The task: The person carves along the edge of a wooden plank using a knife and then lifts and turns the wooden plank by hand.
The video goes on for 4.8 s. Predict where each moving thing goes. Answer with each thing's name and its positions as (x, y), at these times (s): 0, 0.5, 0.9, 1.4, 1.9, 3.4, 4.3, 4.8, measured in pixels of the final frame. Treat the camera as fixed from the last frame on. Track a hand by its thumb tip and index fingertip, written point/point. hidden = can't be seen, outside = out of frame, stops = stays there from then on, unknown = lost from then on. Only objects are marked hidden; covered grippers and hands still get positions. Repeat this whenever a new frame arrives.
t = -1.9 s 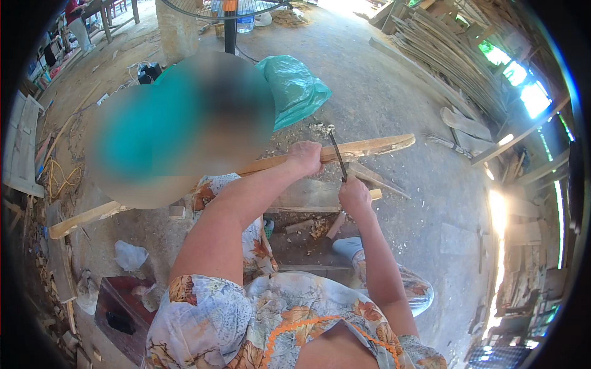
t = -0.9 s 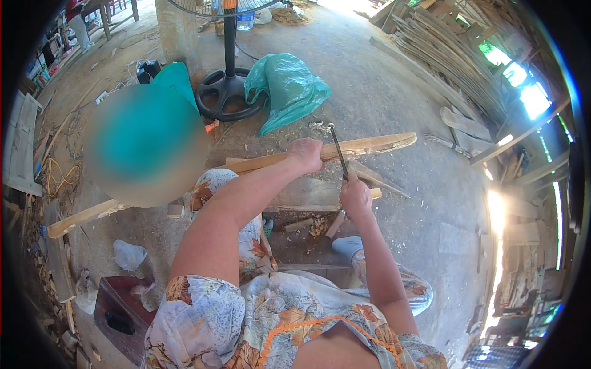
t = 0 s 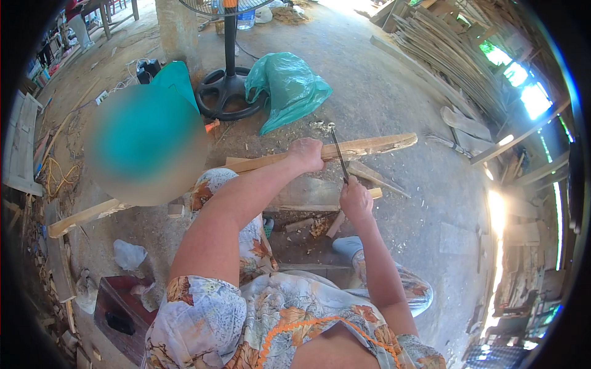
thin dark metal knife: (342, 162) (340, 155) (342, 160) (342, 156) (341, 154) (334, 148) stops
right hand: (346, 185)/(350, 186) (344, 173)/(344, 175) (346, 184)/(348, 183) (346, 177)/(346, 175) (344, 172)/(344, 170) stops

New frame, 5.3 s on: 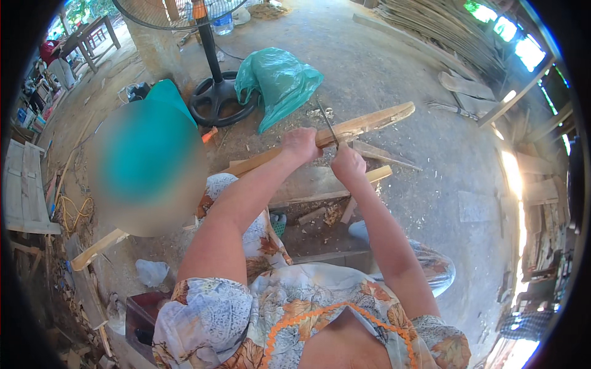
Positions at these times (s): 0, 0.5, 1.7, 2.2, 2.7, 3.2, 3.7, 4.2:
thin dark metal knife: (333, 134) (342, 136) (341, 149) (342, 153) (340, 155) (342, 166) (340, 156) (341, 153)
left hand: (320, 152)/(312, 140) (325, 157)/(313, 140) (323, 158)/(317, 142) (322, 160)/(316, 148) stops
right hand: (341, 156)/(342, 152) (347, 155)/(349, 154) (345, 167)/(350, 166) (347, 171)/(350, 172) (348, 176)/(349, 177) (348, 187)/(350, 187) (344, 176)/(347, 177) (345, 174)/(348, 176)

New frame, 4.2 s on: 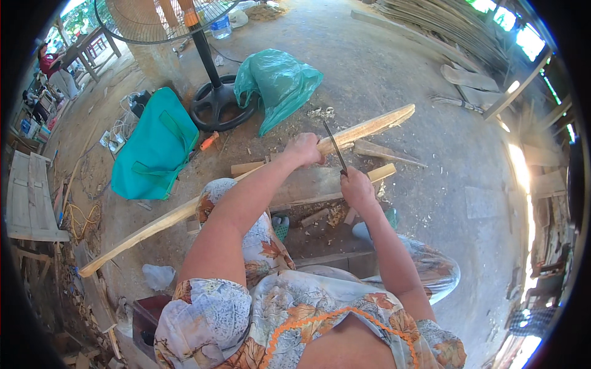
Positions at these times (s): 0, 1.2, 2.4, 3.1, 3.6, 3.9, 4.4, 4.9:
long wooden plank: (248, 173) (247, 179) (257, 194) (262, 200) stops
thin dark metal knife: (339, 154) (331, 148) (325, 176) (324, 186) (333, 174) (327, 179) (326, 182) (326, 184)
left hand: (320, 161)/(315, 153) (319, 166)/(313, 158) (313, 180)/(306, 171) (314, 189)/(306, 179) (312, 191)/(304, 179) (310, 181)/(301, 170) (313, 183)/(306, 175) (313, 181)/(306, 174)
right hand: (344, 176)/(348, 177) (337, 169)/(338, 170) (330, 188)/(332, 192) (326, 195)/(331, 197) (334, 182)/(339, 183) (330, 191)/(336, 192) (330, 195)/(335, 196) (331, 196)/(335, 197)

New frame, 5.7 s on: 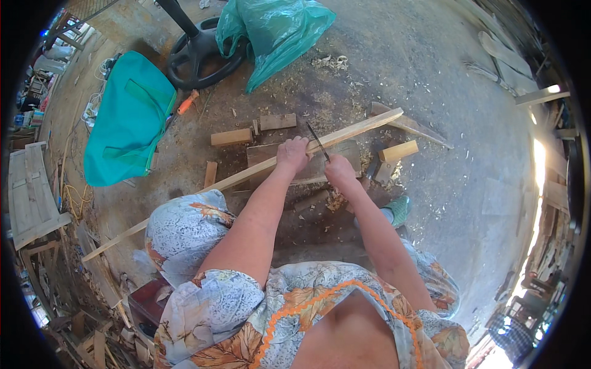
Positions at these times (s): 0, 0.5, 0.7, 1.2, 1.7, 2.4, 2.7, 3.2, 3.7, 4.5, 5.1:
thin dark metal knife: (324, 151) (323, 155) (325, 156) (324, 155) (317, 143) (322, 152) (328, 164) (326, 161) (324, 148) (324, 157) (324, 155)
right hand: (327, 162)/(329, 164) (327, 168)/(330, 171) (329, 169)/(332, 171) (327, 166)/(329, 167) (319, 153)/(321, 155) (326, 166)/(328, 168) (332, 181)/(336, 184) (331, 176)/(334, 180) (325, 163)/(328, 165) (326, 171)/(330, 176) (329, 171)/(329, 173)

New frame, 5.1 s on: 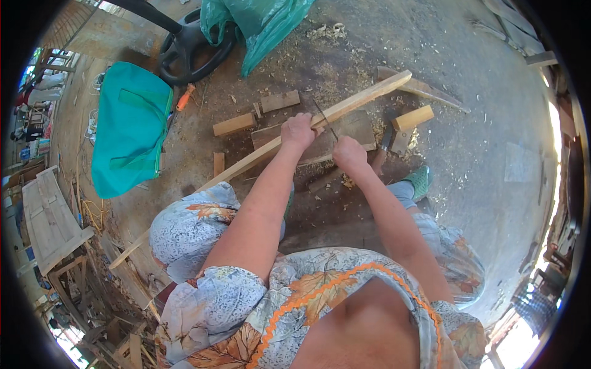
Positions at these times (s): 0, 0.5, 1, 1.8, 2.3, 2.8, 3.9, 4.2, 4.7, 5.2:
long wooden plank: (256, 158) (253, 156) (250, 162) (231, 178) (276, 119) (245, 100) (261, 173) (269, 158) (273, 133) (332, 158)
thin dark metal knife: (331, 130) (361, 151) (370, 167) hidden hidden hidden hidden hidden hidden hidden
left hand: (320, 130)/(307, 123) (319, 132)/(303, 122) (317, 150)/(302, 131) (196, 143)/(183, 114) (143, 197)/(155, 190) (99, 219)/(106, 203) (97, 330)/(72, 295) (110, 312)/(91, 291) (95, 294)/(90, 281) (87, 269)/(90, 256)
right hand: (339, 147)/(339, 149) (360, 169)/(361, 177) (382, 169)/(388, 166) (341, 111)/(313, 105) (391, 59)/(345, 67) (337, 72)/(321, 73) (340, 74)/(357, 86) (374, 58)/(393, 75) (376, 79)/(360, 84) (460, 124)/(439, 79)

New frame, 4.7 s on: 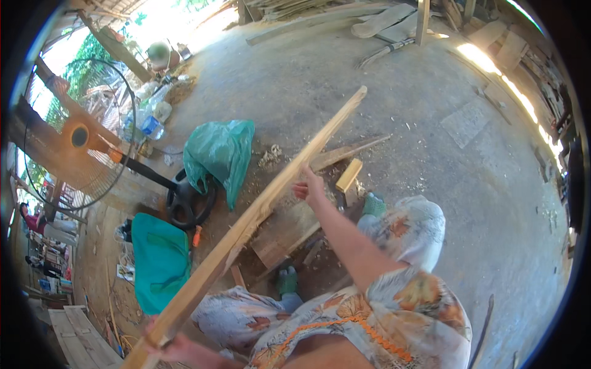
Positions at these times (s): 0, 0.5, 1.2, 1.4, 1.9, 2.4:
long wooden plank: (251, 219) (275, 213) (303, 209) (300, 209) (303, 207) (308, 206)
left hand: (146, 344)/(144, 335) (143, 324)/(146, 315) (149, 298)/(158, 293) (150, 297)/(158, 291) (156, 293)/(161, 289) (158, 294)/(163, 288)
right hand: (303, 166)/(301, 174) (361, 152)/(326, 141) (371, 164)/(347, 162) (363, 157)/(346, 160) (354, 157)/(343, 164) (356, 154)/(356, 163)

